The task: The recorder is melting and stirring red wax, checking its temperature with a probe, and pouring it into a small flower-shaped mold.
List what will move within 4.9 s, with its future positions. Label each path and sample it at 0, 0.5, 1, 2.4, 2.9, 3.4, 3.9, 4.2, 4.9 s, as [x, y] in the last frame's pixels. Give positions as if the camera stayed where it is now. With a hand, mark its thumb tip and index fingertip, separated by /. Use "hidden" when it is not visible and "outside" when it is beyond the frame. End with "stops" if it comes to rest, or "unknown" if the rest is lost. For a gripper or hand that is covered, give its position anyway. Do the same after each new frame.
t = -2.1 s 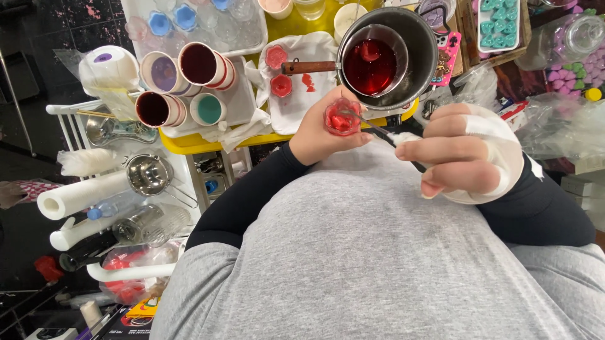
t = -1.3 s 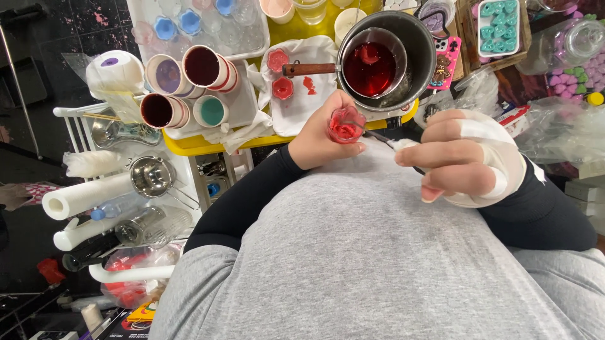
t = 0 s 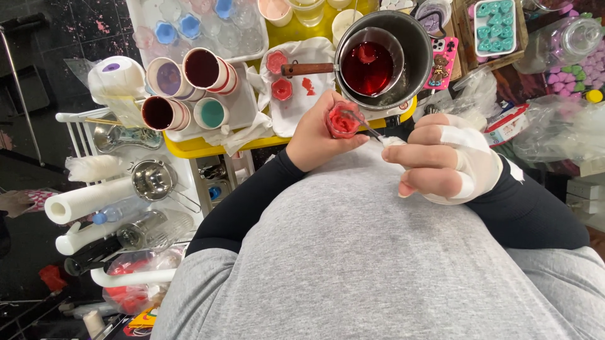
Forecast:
small clear flower-shaped mold: [344, 120] [344, 122] [339, 122] [325, 114] [326, 110] [323, 113] [317, 118] stops
metal spatula with white-wrapped handle: [384, 140] [368, 142] [367, 144] [374, 145] [375, 137] [362, 135] [359, 141] [347, 145] [351, 143]
left hand: [366, 143]/[352, 114] [360, 139]/[350, 112] [360, 140]/[352, 112] [338, 126]/[339, 95] [342, 127]/[341, 94] [344, 133]/[337, 106] [337, 133]/[327, 107] [333, 138]/[324, 111] [336, 134]/[325, 109]
right hand: [387, 189]/[412, 170] [368, 184]/[385, 174] [368, 191]/[384, 175] [383, 195]/[407, 179] [380, 190]/[404, 174] [361, 190]/[384, 174] [362, 193]/[384, 176] [350, 199]/[371, 180] [352, 195]/[374, 181]

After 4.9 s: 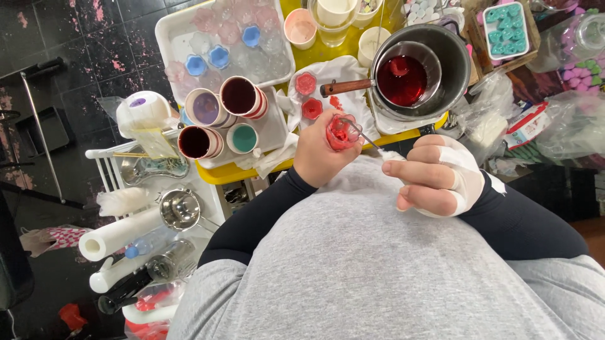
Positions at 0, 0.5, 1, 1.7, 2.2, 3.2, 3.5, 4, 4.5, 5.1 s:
small clear flower-shaped mold: [342, 132] [359, 133] [362, 129] [362, 114] [368, 117] [359, 117] [361, 118] stops
metal spatula with white-wrapped handle: [382, 152] [394, 151] [408, 142] [426, 131] [414, 135] [414, 139] [410, 138] [418, 131] [424, 129] [409, 130]
left hand: [361, 144]/[348, 122] [375, 145]/[365, 120] [387, 141]/[376, 121] [379, 132]/[370, 100] [388, 130]/[372, 102] [383, 121]/[359, 104] [386, 119]/[359, 104] [385, 122]/[365, 105] [389, 123]/[371, 98] [390, 131]/[371, 102]
right hand: [387, 201]/[409, 186] [395, 195]/[416, 181] [422, 189]/[441, 165] [436, 182]/[460, 159] [419, 183]/[443, 167] [420, 190]/[448, 172] [415, 184]/[441, 170] [426, 182]/[450, 161] [440, 178]/[461, 152] [419, 178]/[438, 157]

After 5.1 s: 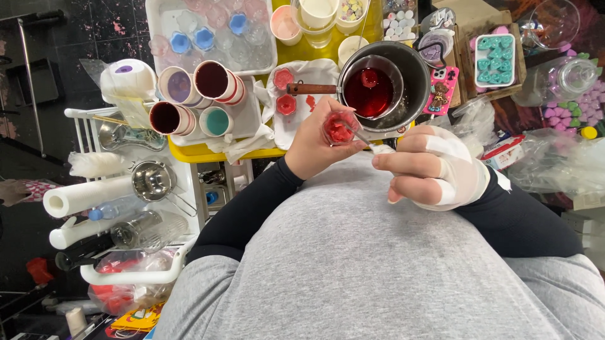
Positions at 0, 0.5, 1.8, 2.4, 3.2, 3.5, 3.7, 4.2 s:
small clear flower-shaped mold: [340, 127] [342, 127] [346, 136] [341, 134] [331, 120] [345, 98] [357, 89] [361, 81]
metal spatula with white-wrapped handle: [374, 147] [380, 148] [373, 153] [377, 152] [390, 118] [399, 102] [408, 98] [429, 96]
left hand: [363, 145]/[349, 113] [363, 143]/[345, 115] [358, 147]/[345, 118] [356, 148]/[340, 119] [345, 118]/[327, 100] [353, 103]/[337, 79] [353, 97]/[352, 71] [357, 75]/[360, 63]
right hand: [378, 196]/[396, 178] [381, 196]/[402, 178] [372, 199]/[393, 185] [378, 199]/[399, 183] [430, 106]/[431, 106] [447, 87]/[439, 87] [459, 84]/[451, 83] [477, 82]/[470, 84]

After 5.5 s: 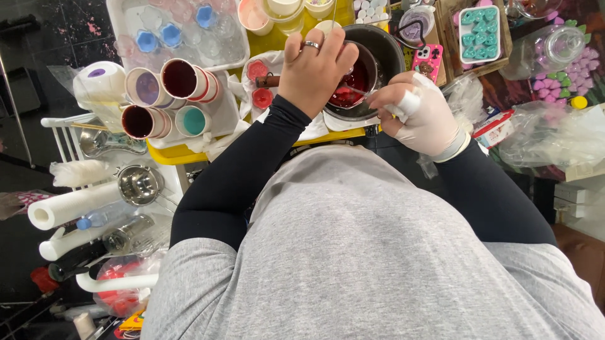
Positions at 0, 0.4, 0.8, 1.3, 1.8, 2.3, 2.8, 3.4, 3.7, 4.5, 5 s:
small clear flower-shaped mold: hidden [348, 70] [344, 71] [343, 69] [337, 67] [330, 62] [328, 60] [334, 62] [337, 65] [334, 61] [299, 123]
metal spatula with white-wrapped handle: [372, 96] [374, 92] [375, 91] [376, 87] [392, 78] [407, 70] [396, 86] [369, 93] [381, 102] [393, 93] [390, 80]
left hand: [341, 54]/[344, 48] [339, 58]/[345, 50] [338, 56]/[342, 50] [341, 57]/[341, 51] [335, 58]/[336, 51] [322, 58]/[331, 43] [315, 59]/[327, 41] [328, 59]/[335, 47] [329, 58]/[338, 46] [324, 62]/[338, 40] [316, 122]/[297, 102]
right hand: [380, 114]/[376, 105] [383, 113]/[377, 109] [390, 114]/[383, 113] [391, 112]/[383, 113] [404, 91]/[408, 86] [430, 71]/[440, 64] [417, 96]/[435, 97] [386, 122]/[386, 124] [404, 129]/[405, 134] [411, 118]/[407, 115] [401, 86]/[405, 80]

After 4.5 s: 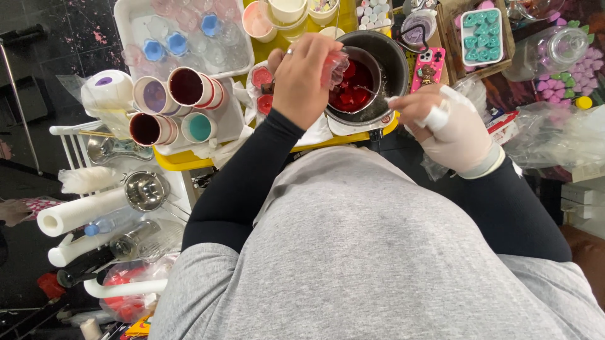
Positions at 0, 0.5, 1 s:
small clear flower-shaped mold: [333, 69] [299, 130] [282, 144]
metal spatula with white-wrapped handle: [390, 99] [388, 87] [399, 83]
left hand: [322, 70]/[336, 48] [316, 128]/[296, 109] [301, 143]/[279, 128]
right hand: [409, 124]/[404, 121] [399, 92]/[402, 87] [416, 90]/[429, 80]

